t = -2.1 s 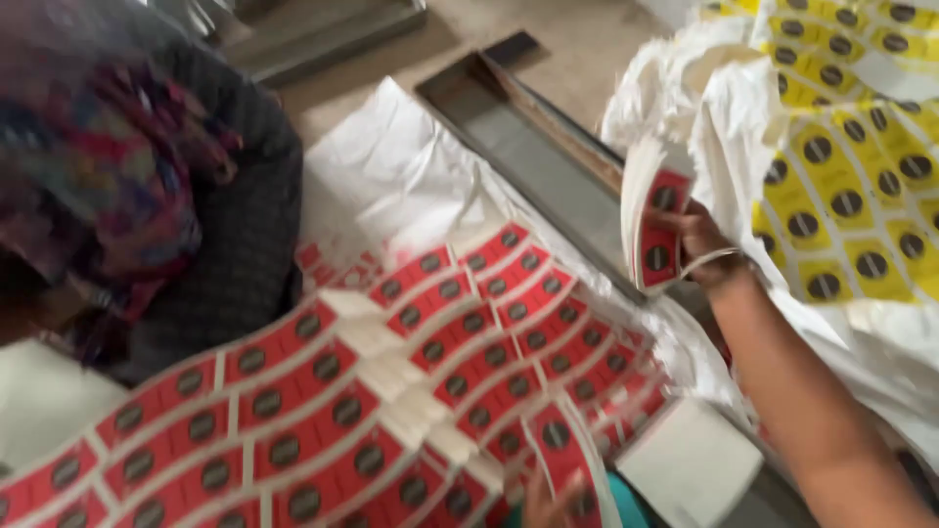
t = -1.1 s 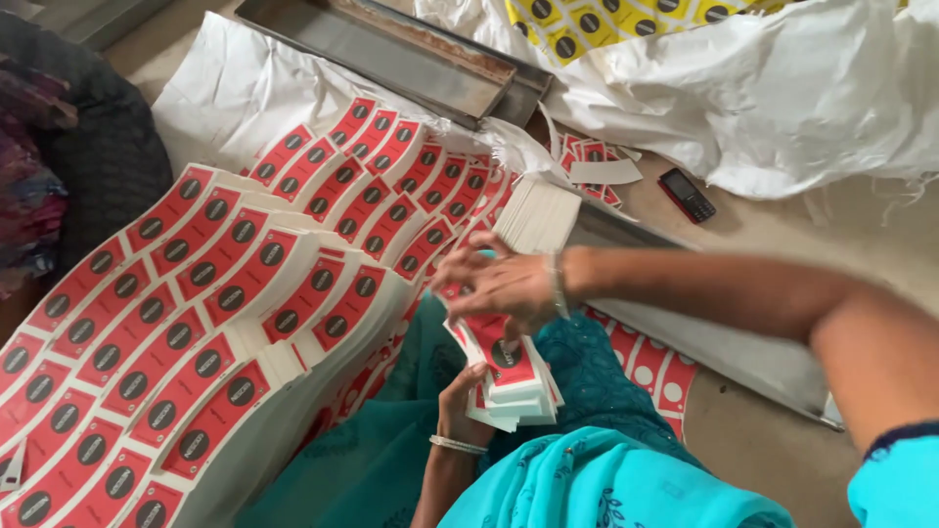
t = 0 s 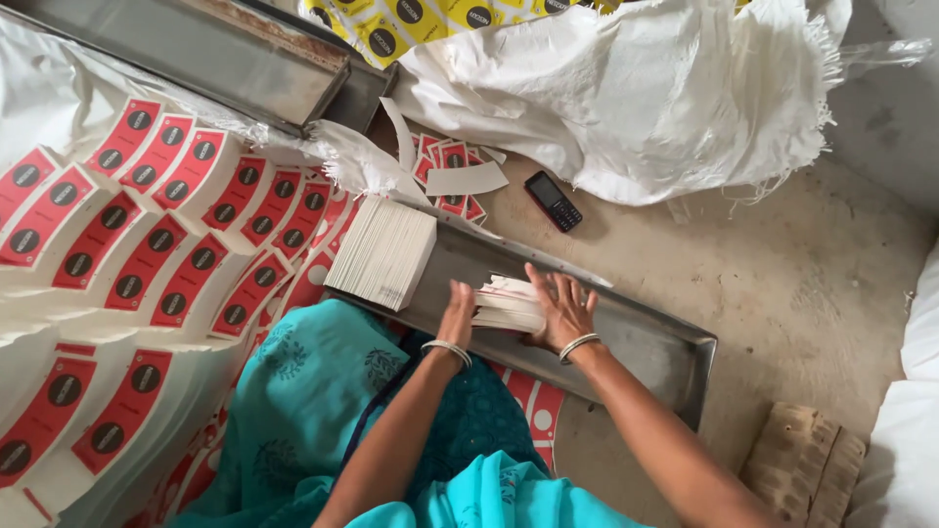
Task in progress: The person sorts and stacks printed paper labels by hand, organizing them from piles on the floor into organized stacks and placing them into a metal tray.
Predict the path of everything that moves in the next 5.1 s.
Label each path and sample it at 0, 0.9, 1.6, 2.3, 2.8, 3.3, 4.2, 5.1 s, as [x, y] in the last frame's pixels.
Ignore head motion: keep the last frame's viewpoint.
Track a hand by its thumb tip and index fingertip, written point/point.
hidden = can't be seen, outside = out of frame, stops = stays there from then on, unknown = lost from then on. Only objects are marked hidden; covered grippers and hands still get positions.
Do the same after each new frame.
thick stack of red labels: [509, 305] [509, 300] [511, 304] [527, 310] [510, 314] [496, 314] stops
left hand: [464, 284]/[453, 282] [475, 280]/[481, 275] [412, 189]/[380, 168] [488, 331]/[515, 270] [482, 340]/[503, 269] [447, 287]/[439, 287] [465, 315]/[468, 310] [472, 301]/[469, 297]
right hand: [522, 349]/[531, 266] [527, 345]/[536, 268] [527, 345]/[539, 268] [572, 307]/[573, 288] [517, 332]/[523, 269] [515, 345]/[508, 278] [526, 336]/[513, 278] [513, 345]/[510, 281]

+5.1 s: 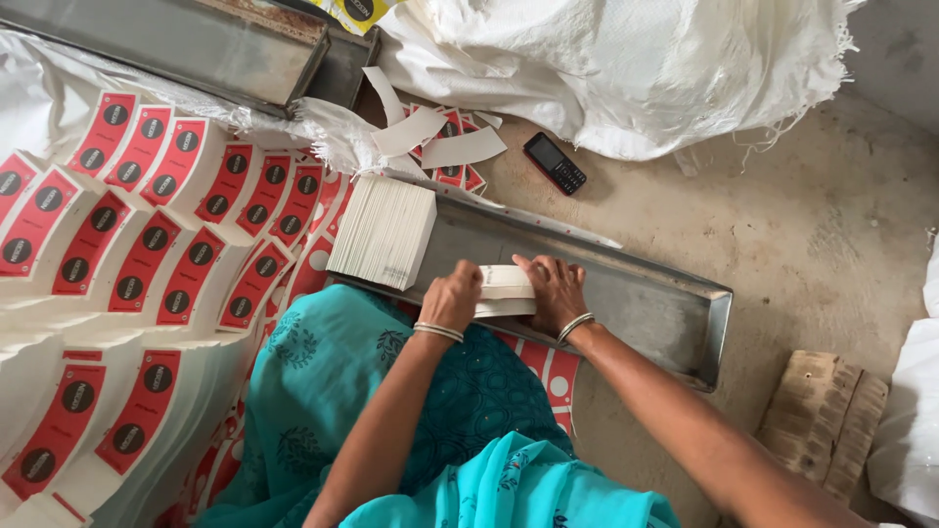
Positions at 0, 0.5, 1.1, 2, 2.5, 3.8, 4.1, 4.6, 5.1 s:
thick stack of red labels: [505, 290] [503, 291] [503, 296] [503, 292] [497, 293] [503, 289] [501, 287] [501, 291] [493, 272]
single red label: hidden hidden [467, 277] [482, 220] [467, 134] [463, 149] stops
left hand: [477, 281]/[474, 277] [478, 299]/[475, 288] [421, 261]/[420, 261] [420, 235]/[434, 245] [452, 196]/[440, 161] [471, 307]/[474, 290] [466, 313]/[475, 293] [446, 293]/[447, 281] [439, 292]/[435, 277]
right hand: [524, 322]/[516, 257] [521, 321]/[516, 258] [517, 315]/[523, 263] [526, 316]/[518, 257] [525, 320]/[511, 257] [511, 335]/[523, 256] [517, 331]/[522, 258] [536, 316]/[522, 262] [527, 289]/[500, 230]

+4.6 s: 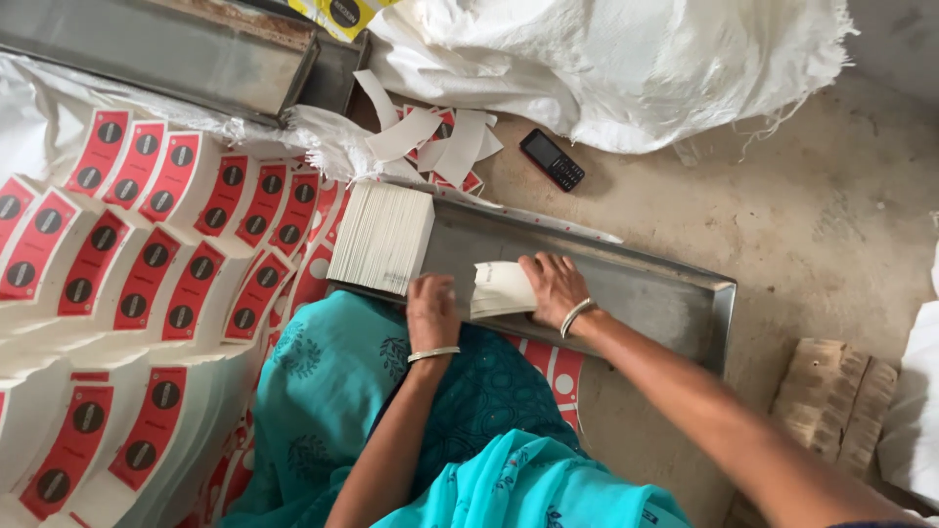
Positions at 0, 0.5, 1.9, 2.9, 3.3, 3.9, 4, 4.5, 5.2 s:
thick stack of red labels: [503, 289] [494, 271] [505, 284] [507, 282] [489, 284] [468, 239] [462, 241] [447, 244] [448, 247]
left hand: [448, 294]/[449, 282] [441, 293]/[437, 278] [498, 326]/[486, 248] [476, 318]/[467, 254] [469, 307]/[457, 252] [395, 302]/[354, 279] [393, 301]/[355, 278] [384, 291]/[369, 265] [393, 302]/[379, 273]
right hand: [539, 312]/[523, 260] [529, 286]/[499, 229] [534, 309]/[518, 252] [523, 321]/[540, 253] [513, 313]/[499, 256] [448, 244]/[496, 240] [456, 250]/[495, 239] [407, 306]/[426, 238] [403, 307]/[397, 258]

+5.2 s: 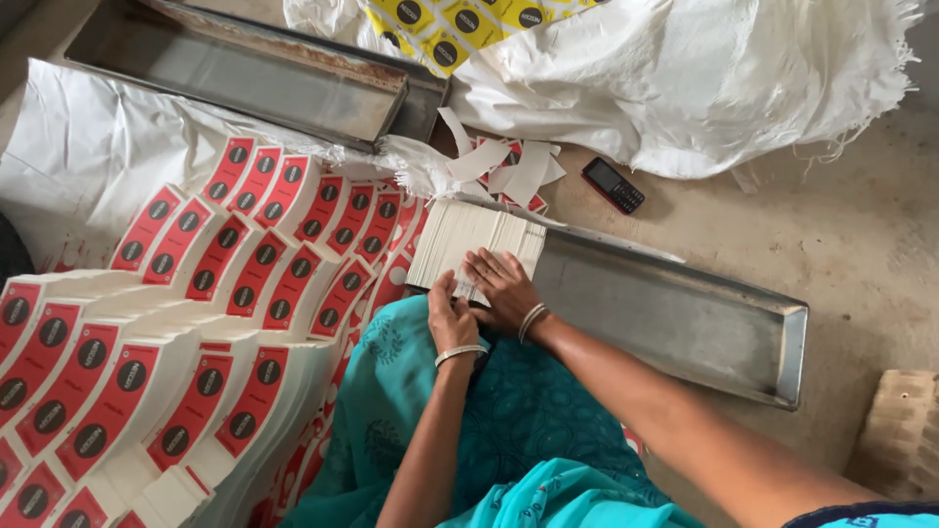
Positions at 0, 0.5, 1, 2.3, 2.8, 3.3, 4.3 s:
thick stack of red labels: [514, 255] [515, 249] [516, 254] [529, 264] [538, 266] [537, 270] [521, 266]
left hand: [460, 303]/[450, 275] [460, 290]/[424, 276] [446, 314]/[410, 294] [438, 381]/[432, 349] [443, 381]/[438, 349] [445, 382]/[439, 351] [453, 382]/[449, 352]
right hand: [468, 310]/[466, 263] [468, 302]/[468, 256] [441, 296]/[428, 261] [559, 256]/[560, 267] [576, 266]/[585, 257] [590, 264]/[597, 247] [519, 315]/[544, 265]

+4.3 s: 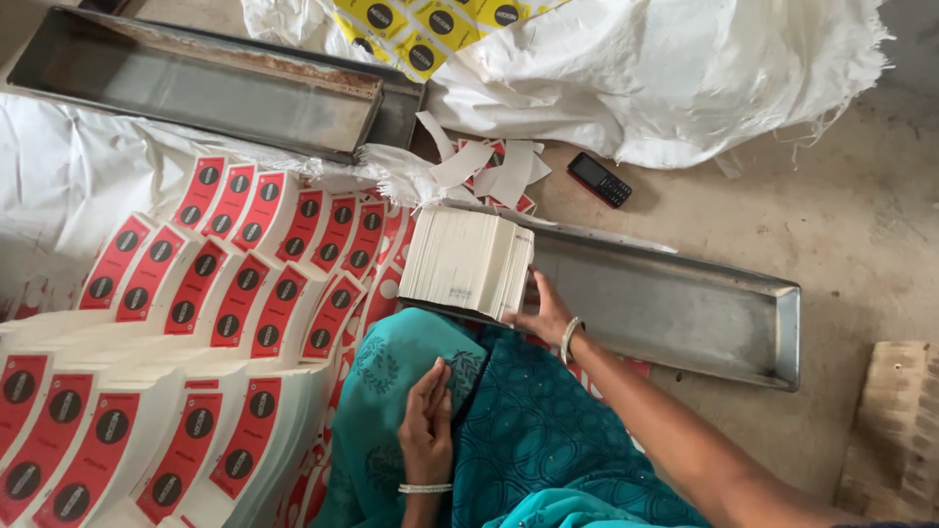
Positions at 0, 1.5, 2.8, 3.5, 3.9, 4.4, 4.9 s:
thick stack of red labels: [506, 270] [545, 259] stops
thin bundle of red labels: hidden hidden [261, 184] [230, 183] [220, 210] [303, 120] [280, 124]
left hand: [445, 397]/[439, 366] [192, 311]/[204, 278] [247, 175]/[256, 167] [252, 180]/[255, 167] [264, 183]/[263, 170] [250, 185]/[252, 168] [246, 183]/[249, 167]
right hand: [508, 320]/[530, 267] [329, 273]/[331, 255] [278, 194]/[285, 181] [233, 204]/[234, 172] [253, 225]/[244, 211] [355, 128]/[352, 106] [287, 151]/[289, 122]

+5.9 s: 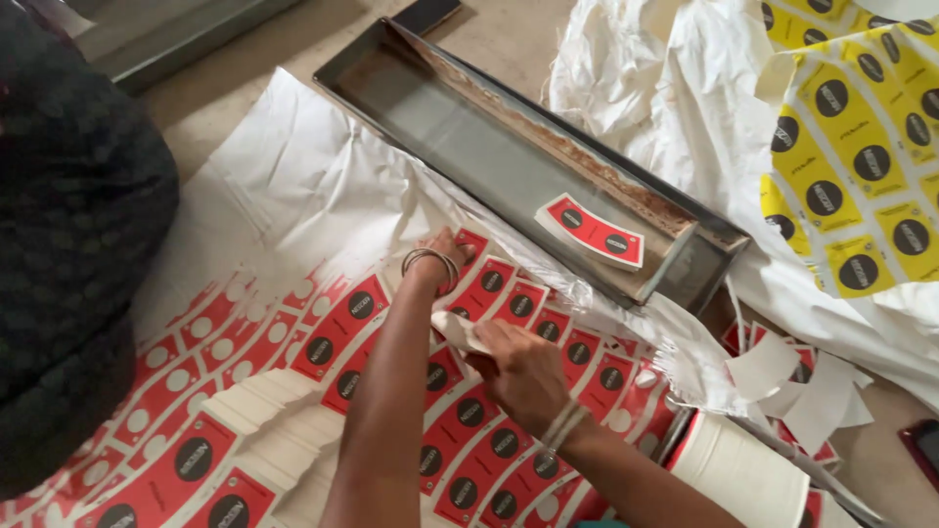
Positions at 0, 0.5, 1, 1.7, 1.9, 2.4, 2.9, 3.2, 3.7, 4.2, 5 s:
bundle of red labels: [464, 334] [610, 211] [609, 199] [609, 199] [609, 199] [609, 199] [609, 199] [609, 199] [609, 199] [609, 199] [595, 204]
bundle of red labels: hidden hidden [440, 255] [404, 239] [399, 239] [410, 250] [387, 234] [396, 255] [497, 237] [599, 448] outside
left hand: [474, 245]/[450, 238] [457, 236]/[437, 241] [443, 256]/[431, 237] [403, 257]/[377, 286] [398, 269]/[377, 287] [361, 243]/[359, 274] [371, 270]/[362, 263] [363, 278]/[360, 273] [380, 232]/[417, 229] [582, 438]/[591, 409] [544, 473]/[542, 464]
right hand: [465, 347]/[480, 338] [636, 231]/[639, 215] [458, 236]/[487, 211] [378, 218]/[393, 204] [372, 221]/[384, 205] [398, 228]/[415, 218] [349, 212]/[356, 184] [381, 228]/[389, 202] [464, 169]/[464, 141] [603, 408]/[584, 381] [589, 198]/[600, 159]

